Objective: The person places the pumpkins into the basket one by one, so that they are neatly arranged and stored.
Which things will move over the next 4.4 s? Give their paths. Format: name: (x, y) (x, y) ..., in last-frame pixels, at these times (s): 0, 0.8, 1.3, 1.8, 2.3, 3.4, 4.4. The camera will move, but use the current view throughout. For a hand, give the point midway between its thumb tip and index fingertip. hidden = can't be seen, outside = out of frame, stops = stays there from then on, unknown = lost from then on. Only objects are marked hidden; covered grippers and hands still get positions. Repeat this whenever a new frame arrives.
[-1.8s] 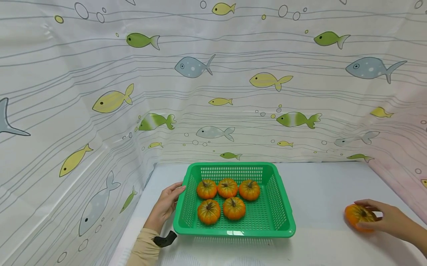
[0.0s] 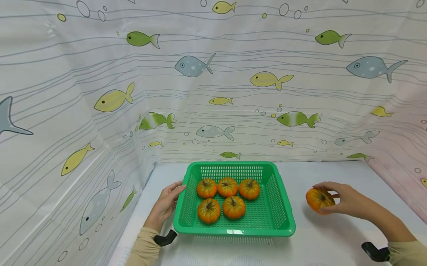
small orange pumpkin: (320, 200) (307, 189) (295, 188) (284, 188) (273, 191) (259, 201) hidden
right hand: (313, 201) (300, 191) (288, 190) (276, 190) (265, 194) (251, 205) unknown

